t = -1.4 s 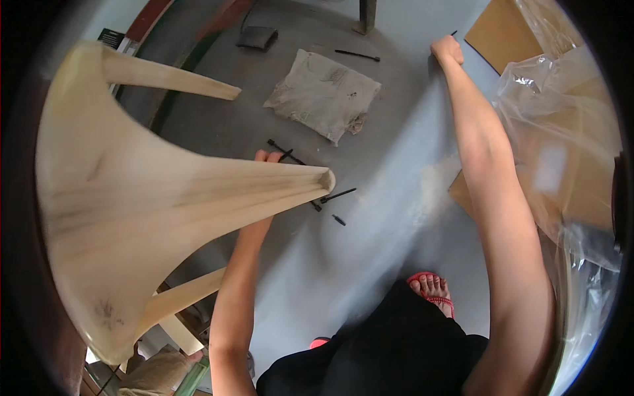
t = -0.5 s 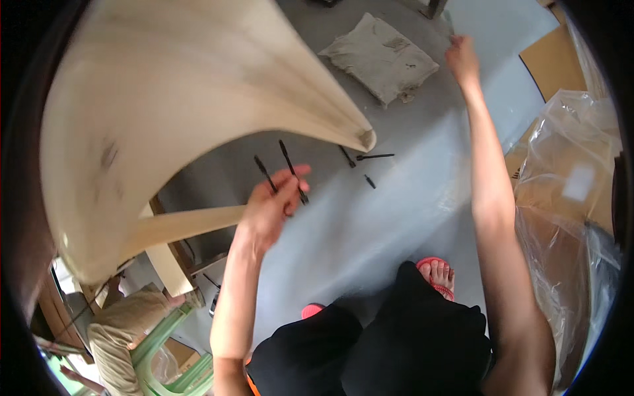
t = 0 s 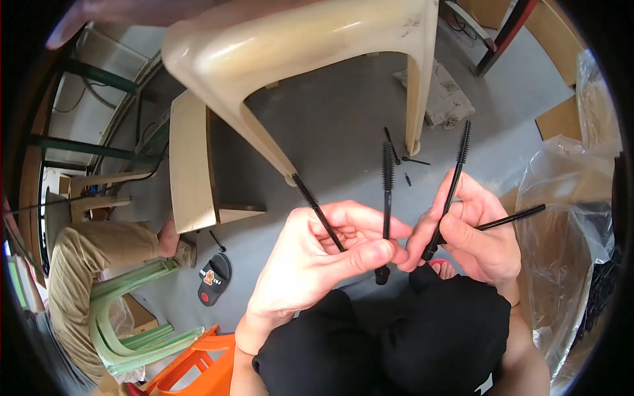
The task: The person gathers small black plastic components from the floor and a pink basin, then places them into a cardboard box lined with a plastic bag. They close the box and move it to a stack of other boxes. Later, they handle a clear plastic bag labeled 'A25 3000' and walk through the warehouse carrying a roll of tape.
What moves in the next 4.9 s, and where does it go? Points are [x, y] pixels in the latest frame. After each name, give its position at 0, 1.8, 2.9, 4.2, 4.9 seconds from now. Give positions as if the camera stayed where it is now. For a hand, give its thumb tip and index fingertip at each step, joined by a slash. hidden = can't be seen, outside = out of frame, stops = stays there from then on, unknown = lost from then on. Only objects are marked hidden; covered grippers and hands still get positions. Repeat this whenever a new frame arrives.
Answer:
black mascara wand: [318, 212] [496, 118] [498, 122] [387, 129] [355, 226]
black mascara wand: [386, 213] [497, 121] [492, 121] [395, 131] [370, 213]
black mascara wand: [503, 221] [476, 246] [479, 240] hidden [484, 176]
black mascara wand: [449, 195] [404, 264] [411, 250] hidden [466, 163]
black mascara wand: [392, 146] hidden hidden [397, 146] [435, 206]
left hand: [389, 249]/[398, 233] [501, 178]/[472, 162] [517, 183]/[497, 185] [395, 145]/[386, 147] [421, 261]/[424, 234]
right hand: [447, 219]/[438, 216] [430, 266]/[405, 277] [444, 269]/[421, 277] [411, 178]/[416, 175] [449, 173]/[443, 164]

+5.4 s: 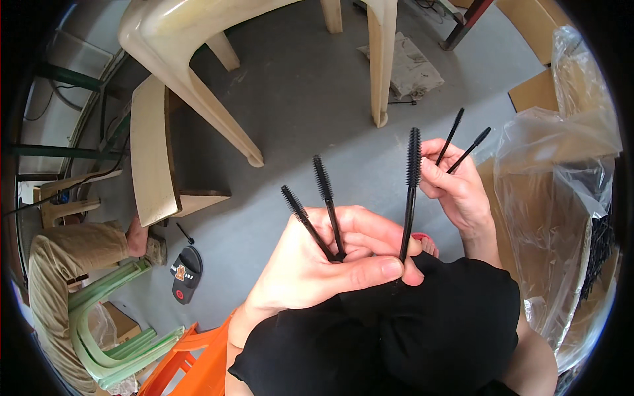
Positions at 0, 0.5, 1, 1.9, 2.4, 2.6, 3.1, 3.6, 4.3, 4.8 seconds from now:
black mascara wand: [308, 225] [305, 182] [334, 206] [382, 247] [326, 211] [320, 242] [327, 247] [341, 242] [329, 223] [216, 251]
black mascara wand: [330, 208] [317, 160] hidden hidden [334, 211] [340, 231] [344, 235] [358, 242] [347, 218] [217, 245]
black mascara wand: [468, 151] [500, 143] [526, 157] [463, 140] [486, 180] [518, 153] [513, 143] [496, 124] [482, 183] hidden
black mascara wand: [449, 139] [481, 119] [515, 138] [430, 121] [411, 172] [480, 104] [465, 112] [428, 150] [452, 167] hidden
black mascara wand: [410, 196] [351, 130] [422, 117] [421, 216] [368, 169] [372, 189] [371, 181] [391, 200] [370, 170] hidden
black mascara wand stem: [401, 103] [401, 103] [412, 111] [395, 161] [394, 188] [393, 203] [407, 206] [421, 223] [401, 188] hidden
small black brush tip: hidden [456, 138] [489, 150] [445, 154] [395, 161] [439, 141] [433, 162] [437, 193] [418, 145] hidden
left hand: [395, 277]/[400, 250] [361, 167]/[358, 155] [403, 115]/[404, 111] [378, 194]/[385, 186] [376, 199]/[393, 213] [382, 216]/[394, 241] [383, 213]/[385, 242] [400, 232]/[388, 262] [379, 200]/[390, 229] [207, 276]/[214, 278]
right hand: [424, 163]/[414, 153] [462, 144]/[451, 133] [497, 150]/[488, 144] [415, 145]/[405, 157] [399, 147]/[397, 146] [457, 127]/[436, 128] [444, 141]/[429, 149] [435, 184]/[431, 186] [416, 185]/[409, 175] unknown

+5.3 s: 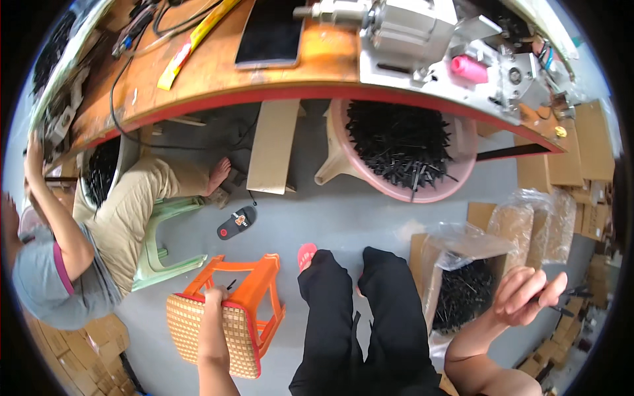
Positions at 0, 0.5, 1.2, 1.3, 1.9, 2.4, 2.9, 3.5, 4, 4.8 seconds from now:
black mascara wand: [231, 285] hidden hidden hidden hidden hidden hidden [513, 364] [523, 286] [476, 204]
black mascara wand: [560, 310] hidden hidden hidden [585, 209] [575, 213] [576, 244] [584, 284] [567, 201] [563, 186]
black mascara wand: [573, 293] [617, 198] hidden hidden [588, 193] [571, 201] [576, 220] [585, 274] [565, 183] [564, 174]
black mascara wand stem: hidden hidden hidden hidden [582, 186] [565, 195] [570, 221] [578, 267] [551, 159] [470, 109]
orange stool with woven cushion: [226, 317] [244, 321] [305, 278] [302, 272] [376, 252] [350, 250] [402, 223] hidden hidden [409, 214]
left hand: [222, 297]/[221, 296] [257, 320]/[256, 321] [333, 283]/[345, 291] [328, 274]/[339, 284] [329, 233]/[332, 228] [355, 275]/[351, 273] [398, 226]/[393, 220] [537, 306]/[567, 300] [531, 221]/[553, 208] [455, 159]/[482, 108]
right hand: [548, 305]/[543, 296] [605, 198]/[600, 204] unknown

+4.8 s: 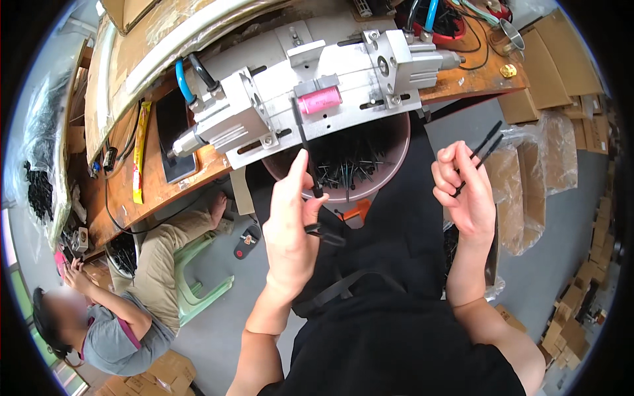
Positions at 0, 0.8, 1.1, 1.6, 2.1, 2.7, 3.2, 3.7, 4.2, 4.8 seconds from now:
black mascara wand: [325, 235] hidden hidden hidden [331, 291] [332, 285] hidden hidden hidden [318, 231]
black mascara wand: hidden hidden hidden hidden [331, 316] [329, 307] hidden hidden hidden [319, 195]
black mascara wand: [480, 163] [490, 156] [487, 156] [480, 153] [479, 151] [483, 157] [452, 179] [472, 220] [481, 217] [489, 228]
black mascara wand: [479, 148] [489, 143] [487, 142] [478, 145] [477, 164] [481, 166] [447, 164] [473, 208] [481, 203] [489, 213]
black mascara wand stem: [307, 153] [315, 80] [314, 80] [330, 83] [405, 190] [418, 188] [434, 185] [445, 249] [458, 248] [442, 251]
left hand: [313, 196]/[305, 156] [319, 154]/[318, 94] [319, 154]/[318, 92] [337, 168]/[341, 106] [398, 256]/[397, 241] [394, 264]/[390, 243] [323, 232]/[333, 223] [339, 220]/[342, 217] [336, 237]/[358, 219] [361, 207]/[372, 187]
right hand: [464, 144]/[445, 160] [476, 139]/[459, 152] [473, 139]/[457, 152] [455, 143]/[436, 155] [419, 193]/[399, 188] [432, 185]/[421, 179] [439, 185]/[425, 187] [444, 265]/[434, 258] [453, 265]/[443, 260] [434, 273]/[437, 254]

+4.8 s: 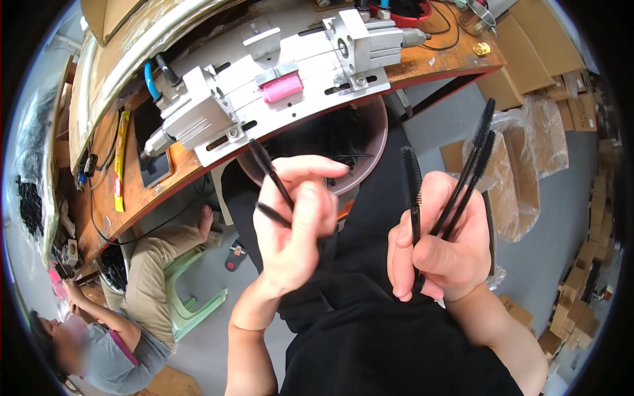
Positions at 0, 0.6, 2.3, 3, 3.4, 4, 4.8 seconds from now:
black mascara wand: [274, 215] [276, 217] [254, 186] hidden hidden hidden hidden
black mascara wand: [272, 175] [293, 183] [262, 151] hidden hidden hidden hidden
black mascara wand: [470, 188] [437, 186] [426, 161] hidden hidden hidden hidden
black mascara wand: [466, 170] [427, 165] [422, 156] hidden hidden hidden hidden
black mascara wand stem: [415, 223] [390, 230] [412, 176] hidden hidden hidden hidden
left hand: [319, 185]/[330, 163] [325, 193]/[376, 214] [281, 163]/[313, 162] [217, 175]/[236, 161] [169, 133]/[185, 130] [185, 175]/[196, 174] [252, 266]/[248, 257]
right hand: [409, 250]/[411, 228] [395, 241]/[391, 236] [418, 170]/[402, 175] [423, 182]/[413, 173] [387, 231]/[398, 210] [383, 226]/[387, 206] [459, 327]/[455, 329]

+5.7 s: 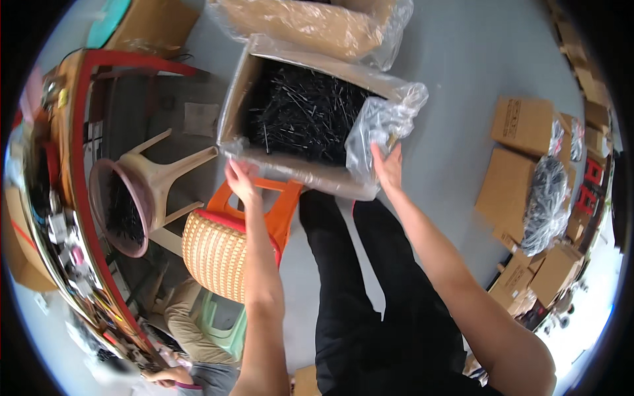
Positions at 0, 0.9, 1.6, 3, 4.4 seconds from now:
plastic-lined cardboard box of black wands: [312, 117] [344, 143] [342, 139] [351, 139] [347, 129]
left hand: [231, 164]/[235, 161] [262, 138]/[265, 118] [267, 123]/[267, 107] [368, 144]/[371, 123] [281, 69]/[267, 49]
right hand: [373, 147]/[401, 146] [418, 132]/[423, 136] [426, 132]/[432, 128] [404, 81]/[403, 80] [406, 98]/[407, 92]

